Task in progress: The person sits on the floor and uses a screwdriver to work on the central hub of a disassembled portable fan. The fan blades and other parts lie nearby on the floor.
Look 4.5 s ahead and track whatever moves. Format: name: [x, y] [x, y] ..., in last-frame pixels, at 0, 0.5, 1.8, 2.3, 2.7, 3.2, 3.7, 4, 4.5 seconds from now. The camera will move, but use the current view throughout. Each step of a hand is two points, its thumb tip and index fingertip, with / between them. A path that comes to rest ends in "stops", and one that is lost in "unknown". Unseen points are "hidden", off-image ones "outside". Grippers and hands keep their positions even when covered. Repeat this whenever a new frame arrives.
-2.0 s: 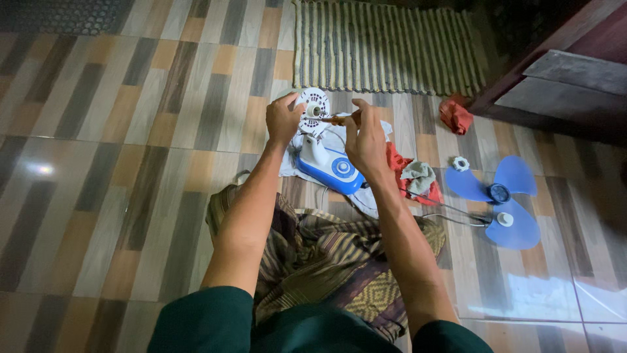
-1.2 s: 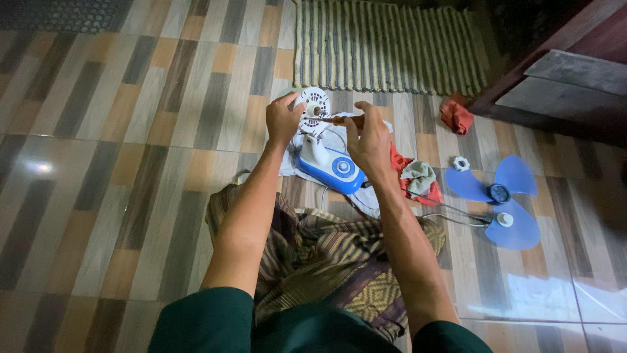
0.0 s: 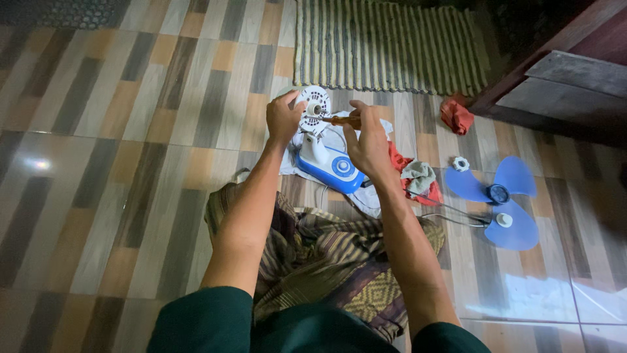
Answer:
right hand: [346, 126]/[352, 103] [348, 119]/[359, 111] [345, 119]/[356, 113] [343, 125]/[349, 110] [349, 120]/[362, 113] [347, 122]/[355, 110] stops

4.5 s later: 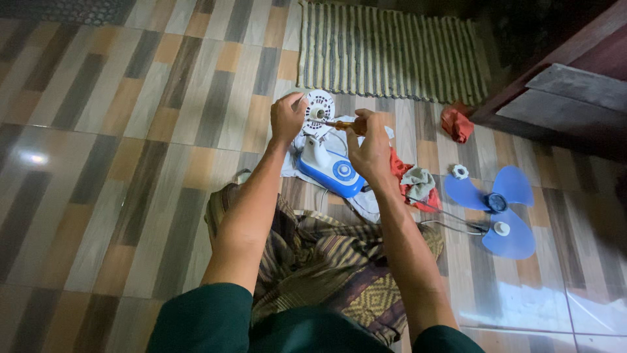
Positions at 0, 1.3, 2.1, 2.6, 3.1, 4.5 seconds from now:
amber-handled screwdriver: [342, 126] [342, 126] [339, 125] [340, 126] [338, 126] [356, 118]
left hand: [306, 99]/[302, 93] [311, 91]/[306, 84] [311, 90]/[305, 85] [311, 90]/[305, 87] [311, 90]/[305, 87] [319, 97]/[303, 88]
right hand: [348, 129]/[359, 111] [348, 134]/[358, 118] [341, 135]/[349, 115] [341, 133]/[357, 119] [342, 133]/[352, 125] [368, 121]/[375, 119]

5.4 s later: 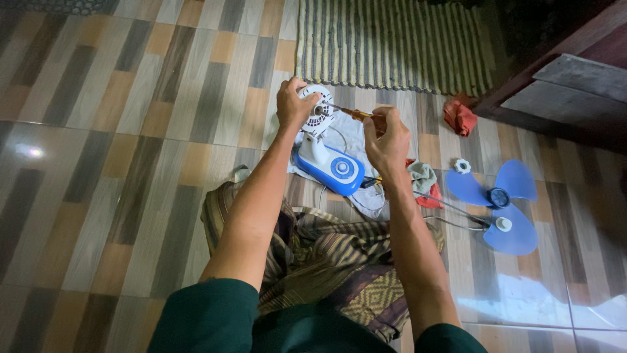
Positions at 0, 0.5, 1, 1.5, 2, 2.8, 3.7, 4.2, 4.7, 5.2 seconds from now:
right hand: [367, 118]/[376, 114] [368, 111]/[378, 106] [373, 117]/[381, 99] [374, 108]/[393, 95] [375, 108]/[386, 105] [373, 105]/[386, 100] [372, 104]/[389, 94] [373, 106]/[381, 94] [368, 109]/[376, 88] [370, 106]/[384, 86]

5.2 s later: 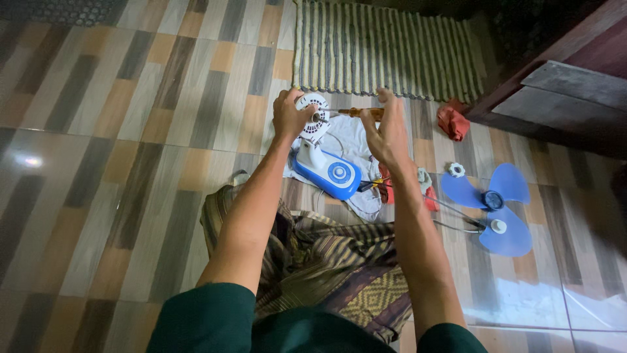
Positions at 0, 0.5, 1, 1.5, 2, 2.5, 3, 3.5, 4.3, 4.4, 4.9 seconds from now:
left hand: [316, 107]/[303, 96] [316, 107]/[303, 96] [315, 108]/[303, 97] [314, 108]/[304, 97] [313, 108]/[303, 98] [314, 106]/[303, 97] [311, 99]/[302, 96] [309, 98]/[302, 97] [305, 96]/[302, 97] stops
right hand: [366, 111]/[380, 92] [365, 108]/[378, 103] [367, 116]/[375, 99] [366, 118]/[379, 102] [363, 111]/[376, 105] [367, 116]/[375, 102] [366, 112]/[379, 99] [365, 107]/[378, 102] [364, 111]/[375, 113] stops

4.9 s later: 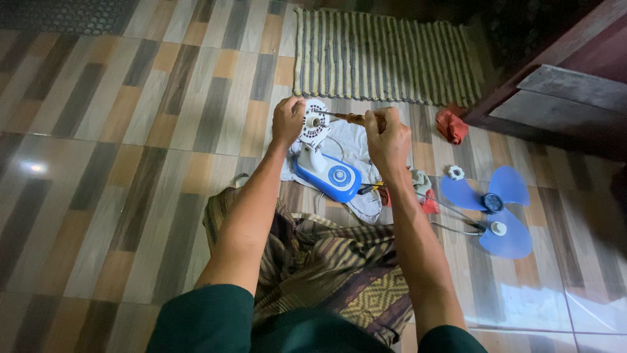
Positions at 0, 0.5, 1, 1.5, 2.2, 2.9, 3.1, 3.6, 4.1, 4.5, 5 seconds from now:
amber-handled screwdriver: [353, 118] [345, 120] [343, 118] stops
right hand: [368, 114]/[377, 116] [361, 117]/[368, 119] [356, 118]/[364, 115] [347, 117]/[353, 113] [353, 122]/[357, 109] [351, 125]/[354, 104] [350, 117]/[356, 101] [350, 125]/[353, 97] [350, 115]/[365, 95] [354, 115]/[360, 98] [353, 123]/[358, 101]

